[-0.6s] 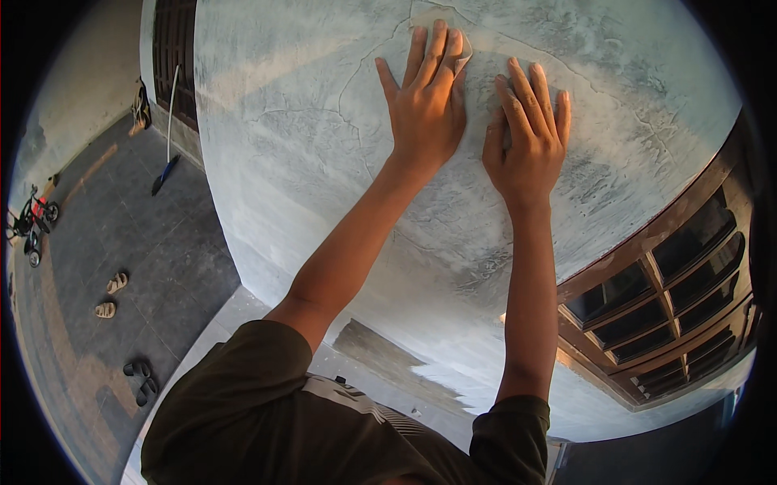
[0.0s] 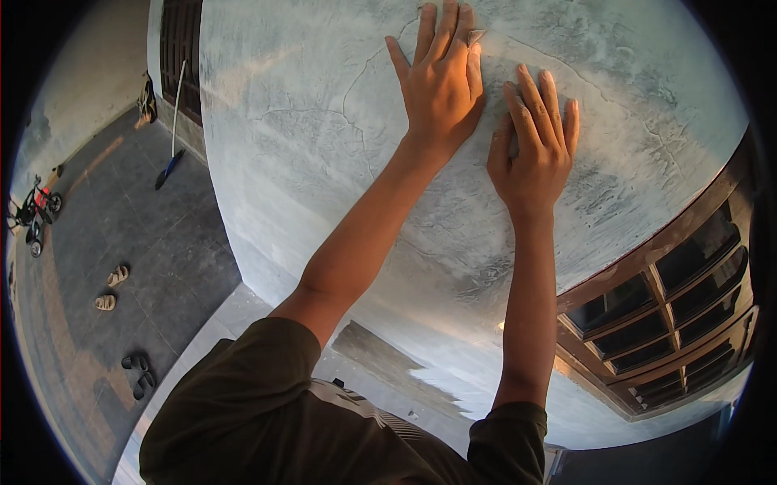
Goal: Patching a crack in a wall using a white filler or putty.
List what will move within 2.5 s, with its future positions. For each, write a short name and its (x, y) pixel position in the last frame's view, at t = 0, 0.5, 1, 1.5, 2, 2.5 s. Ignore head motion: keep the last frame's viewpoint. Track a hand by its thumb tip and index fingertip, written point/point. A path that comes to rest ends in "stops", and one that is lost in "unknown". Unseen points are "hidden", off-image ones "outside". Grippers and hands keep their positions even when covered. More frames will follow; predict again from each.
small piece of sandpaper: (455, 36) (444, 93) (450, 41) (445, 81) (446, 49) (447, 87)
left hand: (469, 65)/(471, 25) (460, 114)/(464, 74) (470, 78)/(467, 37) (464, 107)/(465, 70) (463, 83)/(462, 42) (466, 111)/(467, 68)

